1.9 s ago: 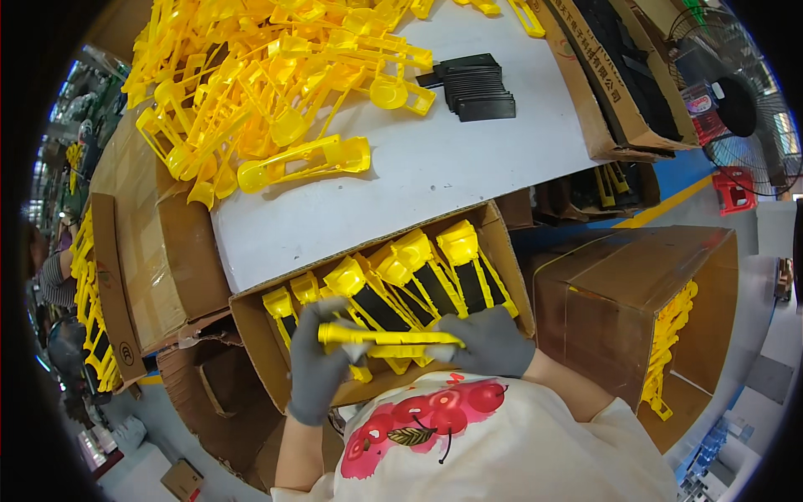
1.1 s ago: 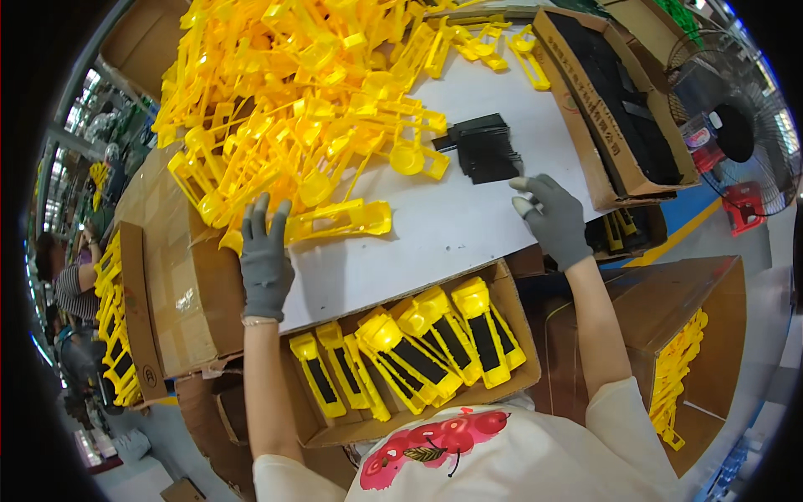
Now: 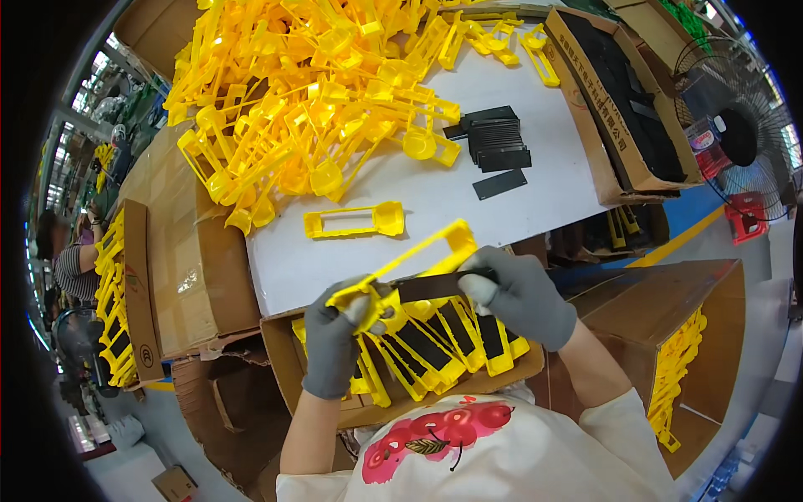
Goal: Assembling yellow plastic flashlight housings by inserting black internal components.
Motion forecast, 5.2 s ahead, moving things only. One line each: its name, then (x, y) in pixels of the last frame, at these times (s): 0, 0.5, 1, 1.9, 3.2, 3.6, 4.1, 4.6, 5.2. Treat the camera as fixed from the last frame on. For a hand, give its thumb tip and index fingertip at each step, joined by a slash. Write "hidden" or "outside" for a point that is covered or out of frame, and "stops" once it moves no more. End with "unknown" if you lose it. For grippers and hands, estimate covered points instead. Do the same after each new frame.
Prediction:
yellow flashlight housing: (404, 271) (431, 299) (426, 314) (411, 346) stops
yellow flashlight housing: (355, 222) (355, 222) (355, 222) (355, 222) (419, 291) (431, 306) (436, 348) (361, 357) (375, 354)
black rectangular panel: (437, 286) (437, 301) (434, 320) (417, 359) stops
black rectangular panel: (499, 184) (499, 184) (499, 184) (499, 184) (470, 295) (447, 308) (443, 350) (365, 359) (382, 364)
left hand: (362, 299)/(367, 277) (394, 310)/(402, 300) (400, 330)/(404, 315) (384, 306)/(376, 269) (387, 321)/(391, 297) (399, 328)/(405, 307) (415, 358)/(417, 341) (337, 357)/(340, 345) (353, 320)/(341, 293)
right hand: (467, 280)/(469, 277) (456, 296)/(468, 288) (462, 302)/(489, 249) (494, 294)/(497, 282) (471, 301)/(469, 288) (465, 301)/(470, 286) (472, 336)/(480, 308) (475, 370)/(476, 333) (488, 309)/(496, 280)

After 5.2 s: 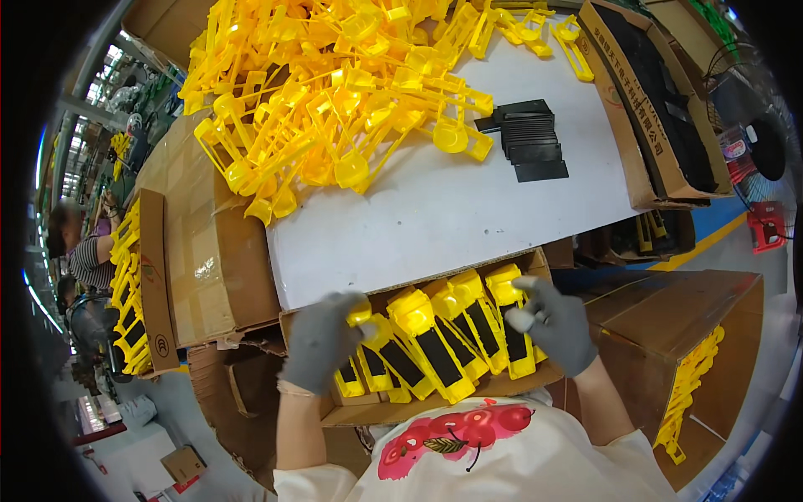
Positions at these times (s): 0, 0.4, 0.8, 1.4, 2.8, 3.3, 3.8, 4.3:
yellow flashlight housing: hidden (354, 161) (351, 228) (447, 309) (351, 358) (350, 351) stops
yellow flashlight housing: hidden hidden hidden hidden hidden hidden (325, 126) (303, 168)
black rectangular panel: (542, 172) (537, 171) (544, 183) (460, 312) (357, 365) (355, 356) stops
stack of black panels: (529, 133) (529, 133) (529, 133) (529, 133) (521, 137) (517, 184) (521, 194) (518, 181)
left hand: (372, 318)/(360, 290) (338, 172)/(322, 168) (327, 256)/(317, 246) (411, 325)/(418, 303) (331, 350)/(319, 328) (308, 225)/(301, 212) (319, 136)/(335, 102) (273, 163)/(279, 136)
right hand: (512, 312)/(521, 282) (549, 179)/(553, 164) (551, 195)/(563, 190) (478, 310)/(488, 293) (522, 123)/(525, 98) (505, 162)/(514, 139) (533, 160)/(541, 141) (542, 234)/(547, 211)

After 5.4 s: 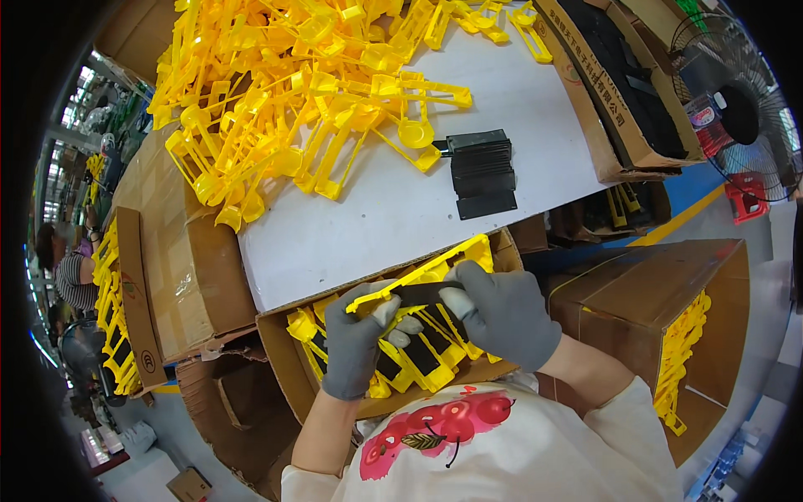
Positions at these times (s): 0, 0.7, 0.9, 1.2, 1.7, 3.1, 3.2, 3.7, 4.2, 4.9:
yellow flashlight housing: (420, 281) (416, 333) (316, 367) (309, 351) stops
yellow flashlight housing: hidden hidden hidden hidden (327, 159) (314, 223) (343, 234) (417, 285) (421, 288) (426, 311)
black rectangular panel: (427, 292) (421, 339) (319, 367) hidden hidden hidden hidden hidden hidden hidden
black rectangular panel: (487, 205) (487, 205) (487, 205) (476, 208) (495, 195) (470, 274) (457, 275) (432, 294) (437, 299) (437, 318)
left hand: (391, 305)/(398, 286) (376, 348)/(379, 330) (291, 361)/(290, 351) (281, 312)/(266, 291) (332, 120)/(317, 95) (294, 252)/(293, 244) (313, 265)/(315, 257) (380, 314)/(386, 293) (390, 314)/(395, 294) (398, 330)/(401, 309)
right hand: (446, 295)/(458, 279) (458, 324)/(465, 301) (486, 233)/(485, 209) (477, 216)/(479, 198) (485, 212)/(485, 199) (485, 265)/(483, 253) (476, 267)/(474, 254) (454, 283)/(460, 268) (455, 292)/(460, 284) (463, 295)/(473, 262)

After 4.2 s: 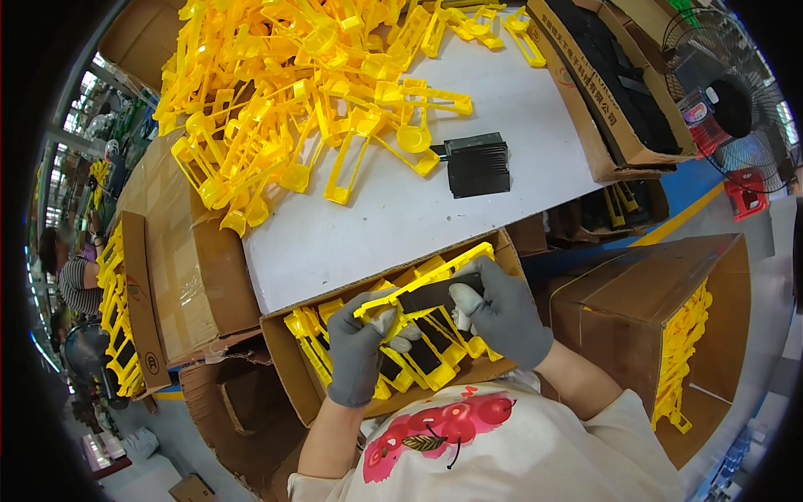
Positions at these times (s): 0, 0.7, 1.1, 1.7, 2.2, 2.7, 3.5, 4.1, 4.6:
yellow flashlight housing: (423, 287) (427, 309) (421, 333) (387, 360) (414, 318) (424, 351) (438, 362) (444, 369) (427, 344)
black rectangular panel: (438, 294) (438, 312) (431, 331) (390, 336) (418, 330) (428, 371) (433, 375) (432, 385) (428, 348)
left hand: (392, 312)/(398, 293) (401, 328)/(404, 308) (394, 347)/(396, 329) (367, 377)/(359, 355) (390, 354)/(373, 302) (412, 366)/(413, 357) (425, 371)/(427, 363) (434, 375)/(426, 374) (404, 361)/(405, 341)
right hand: (456, 290)/(461, 283) (463, 293)/(473, 261) (461, 328)/(465, 311) (428, 375)/(407, 299) (427, 347)/(422, 326) (430, 355)/(421, 342) (432, 361)/(409, 346) (442, 368)/(415, 348) (436, 328)/(418, 309)

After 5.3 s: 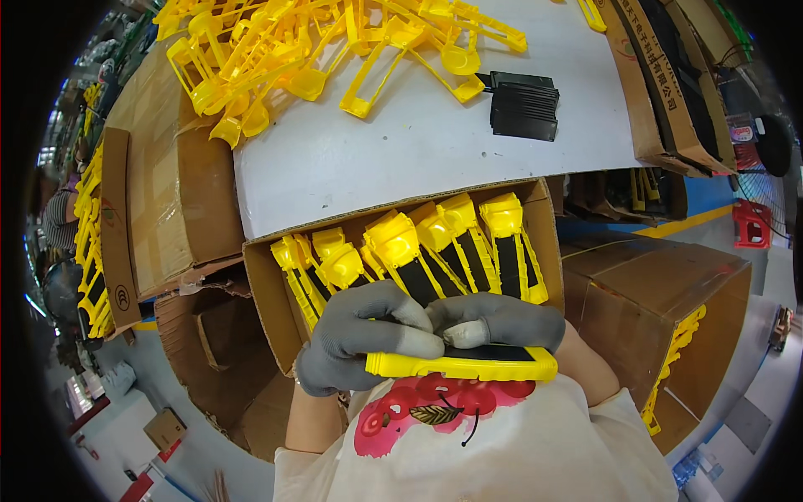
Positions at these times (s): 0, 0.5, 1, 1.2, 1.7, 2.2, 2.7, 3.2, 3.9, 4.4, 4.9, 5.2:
yellow flashlight housing: (462, 363) (464, 338) (429, 321) (435, 330) (437, 345) (449, 313) (446, 331) (462, 320) (465, 318) (430, 276) (449, 278) (448, 276)
black rectangular panel: (487, 353) (482, 325) (450, 315) (458, 326) (459, 345) (459, 314) (456, 333) (471, 319) (475, 313) (511, 271) (470, 280) (464, 277)
left hand: (427, 370)/(431, 351) (423, 342)/(423, 324) (417, 319)/(393, 284) (413, 322)/(394, 294) (424, 350)/(408, 327) (423, 320)/(427, 302) (425, 335)/(426, 317) (413, 322)/(428, 314) (423, 331)/(430, 291) (399, 300)/(407, 274) (409, 300)/(420, 273) (415, 299)/(424, 272)
right hand: (446, 337)/(414, 338) (530, 247)/(465, 276) (489, 340)/(484, 342) (492, 347)/(490, 355) (498, 359)/(490, 366) (495, 302)/(489, 292) (488, 318)/(493, 301) (492, 339)/(484, 286) (542, 250)/(475, 274) (542, 261)/(536, 240) (498, 278)/(496, 261) (487, 274)/(493, 260)

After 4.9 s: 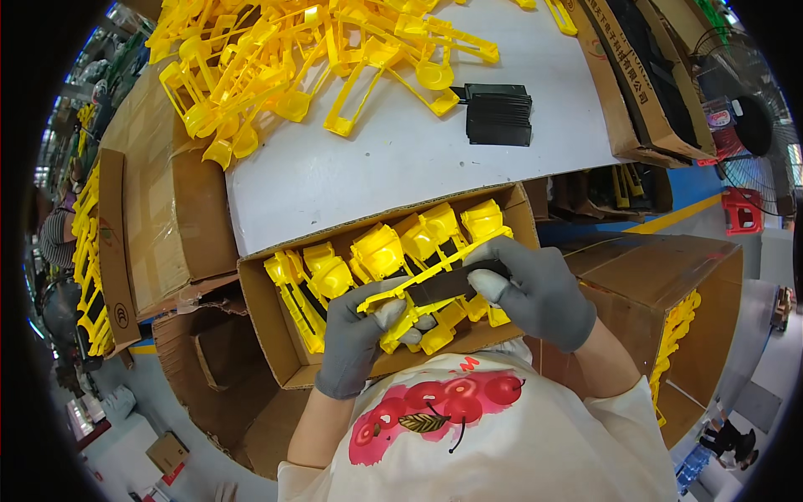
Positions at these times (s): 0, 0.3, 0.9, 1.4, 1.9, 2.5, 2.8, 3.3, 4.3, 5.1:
yellow flashlight housing: (433, 281) (432, 280) (438, 302) (272, 335) (304, 294) stops
yellow flashlight housing: (356, 90) (356, 90) (356, 90) (356, 90) (356, 90) (311, 128) (261, 193) (325, 201) (435, 238) (427, 277)
black rectangular panel: (454, 284) (448, 280) (447, 307) (274, 336) (308, 300) stops
black rectangular panel: hidden hidden hidden hidden hidden (497, 140) (491, 144) (497, 137) (453, 246) (436, 282)
left hand: (397, 305)/(407, 280) (403, 304)/(410, 278) (416, 317)/(419, 298) (252, 329)/(249, 317) (346, 85)/(334, 66) (327, 104)/(309, 92) (226, 193)/(226, 166) (288, 233)/(290, 217) (396, 268)/(403, 243) (400, 295)/(401, 271)
right hand: (480, 279)/(478, 263) (470, 276)/(474, 263) (483, 292)/(482, 267) (463, 295)/(465, 256) (523, 176)/(526, 160) (509, 148)/(513, 131) (482, 153)/(489, 132) (494, 124)/(495, 116) (472, 246)/(478, 231) (464, 270)/(473, 237)

